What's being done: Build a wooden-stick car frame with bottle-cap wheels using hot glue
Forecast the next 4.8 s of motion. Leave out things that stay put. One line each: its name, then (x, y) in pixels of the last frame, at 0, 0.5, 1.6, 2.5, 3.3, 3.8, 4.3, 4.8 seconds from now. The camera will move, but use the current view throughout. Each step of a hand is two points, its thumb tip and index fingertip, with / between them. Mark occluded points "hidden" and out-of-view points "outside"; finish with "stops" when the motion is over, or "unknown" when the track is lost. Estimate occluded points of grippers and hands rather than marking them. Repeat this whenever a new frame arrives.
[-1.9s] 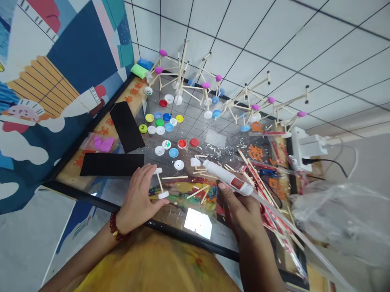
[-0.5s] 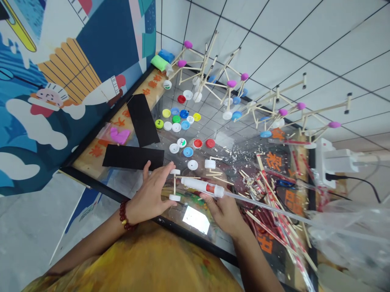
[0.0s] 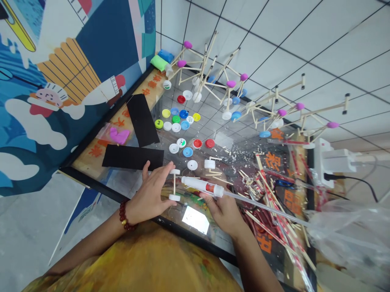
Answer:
white hot glue gun: (204, 187) (203, 186) (245, 149) (242, 144) stops
right hand: (203, 192)/(198, 187) (202, 192)/(199, 190) (241, 156)/(238, 153) (245, 173)/(249, 167) (202, 180)/(195, 175) (197, 180)/(189, 175) (196, 180)/(188, 173) (200, 181)/(193, 172)

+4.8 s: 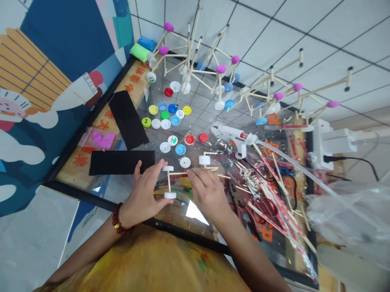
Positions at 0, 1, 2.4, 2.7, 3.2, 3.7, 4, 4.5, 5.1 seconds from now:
white hot glue gun: (235, 135) (240, 127) (197, 195) (199, 194) (198, 195) (206, 198) (209, 197) (255, 162) (235, 132)
right hand: (195, 180)/(186, 172) (230, 138)/(240, 135) (204, 203)/(201, 195) (205, 202)/(202, 194) (204, 203)/(200, 195) (209, 205)/(207, 195) (210, 206)/(209, 196) (246, 172)/(246, 163) (229, 147)/(237, 137)

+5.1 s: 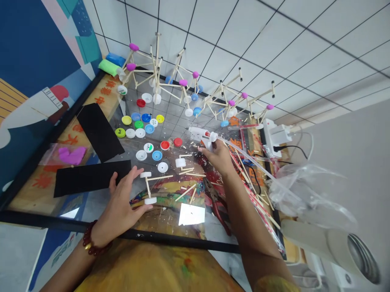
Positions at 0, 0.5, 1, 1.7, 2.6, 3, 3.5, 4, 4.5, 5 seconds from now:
long wooden stick: (186, 192) (186, 192) (186, 192) (185, 188) (175, 205) (175, 206) (168, 182) (161, 189) stops
medium wooden stick: (196, 174) (196, 174) (190, 178) (183, 182) stops
right hand: (200, 149)/(206, 140) (199, 174)/(196, 175) (189, 186)/(184, 187) (199, 183)/(196, 186) (203, 186)/(198, 186) (186, 205)/(185, 204) (183, 182)/(179, 182) (176, 186)/(170, 187) (177, 185)/(170, 187) (190, 181)/(182, 176)

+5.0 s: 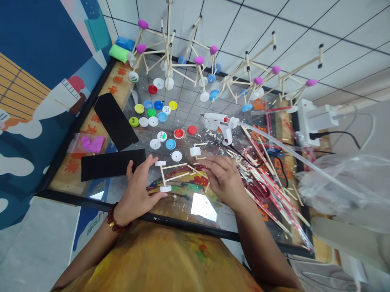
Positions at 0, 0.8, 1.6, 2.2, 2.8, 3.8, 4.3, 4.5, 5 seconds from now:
stick axle with two white cap wheels: (163, 177) (163, 177) (163, 177) (163, 177) hidden (164, 177) (166, 178) (168, 180) (171, 184)
long wooden stick: (174, 167) (175, 167) (175, 167) (175, 169) hidden (176, 170) (179, 170) (182, 172) (185, 172)
right hand: (206, 170)/(197, 165) (183, 179)/(177, 174) (188, 173)/(184, 164) (192, 172)/(188, 164) (192, 170)/(186, 166) (194, 171)/(187, 167) (219, 179)/(215, 176) (216, 184)/(213, 183) (273, 198)/(266, 205)

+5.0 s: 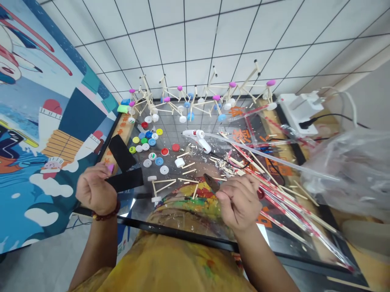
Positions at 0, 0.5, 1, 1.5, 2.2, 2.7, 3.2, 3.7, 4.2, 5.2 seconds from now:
white double-cap wheel with short stick: (180, 162) (180, 162) (179, 163) (176, 163) (190, 175) (187, 197) (161, 164) (165, 166) (170, 180) (178, 166)
short wooden stick: (188, 165) (188, 165) (188, 165) (188, 165) (205, 175) (197, 193) (172, 160) (177, 164) (183, 181) (185, 170)
short wooden stick: (189, 172) (189, 172) (189, 172) (189, 172) (189, 172) (189, 172) (189, 172) (189, 162) (181, 166) (190, 167)
right hand: (218, 189)/(219, 197) (217, 178)/(215, 178) (207, 171)/(204, 173) (202, 174)/(199, 171) (194, 182)/(195, 183) (197, 184)/(196, 185) (200, 174)/(197, 176) (195, 165)/(192, 166) (185, 172)/(185, 170) (197, 172)/(194, 169)

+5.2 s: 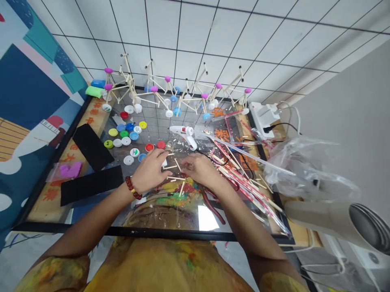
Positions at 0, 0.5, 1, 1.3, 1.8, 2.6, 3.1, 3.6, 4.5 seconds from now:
short wooden stick: hidden hidden hidden hidden hidden (181, 188) (186, 161) (177, 157) (177, 162)
left hand: (170, 172)/(171, 154) (168, 168)/(170, 153) (168, 170)/(170, 152) (168, 170)/(170, 152) (168, 171)/(171, 153) (169, 170)/(171, 155) (163, 164)/(165, 148) (166, 168)/(168, 153) (167, 171)/(169, 152)
right hand: (183, 170)/(181, 166) (180, 169)/(179, 165) (179, 169)/(181, 167) (178, 171)/(180, 168) (181, 172)/(180, 171) (188, 178)/(185, 183) (188, 163)/(185, 165) (181, 161)/(179, 163) (181, 165)/(174, 158)

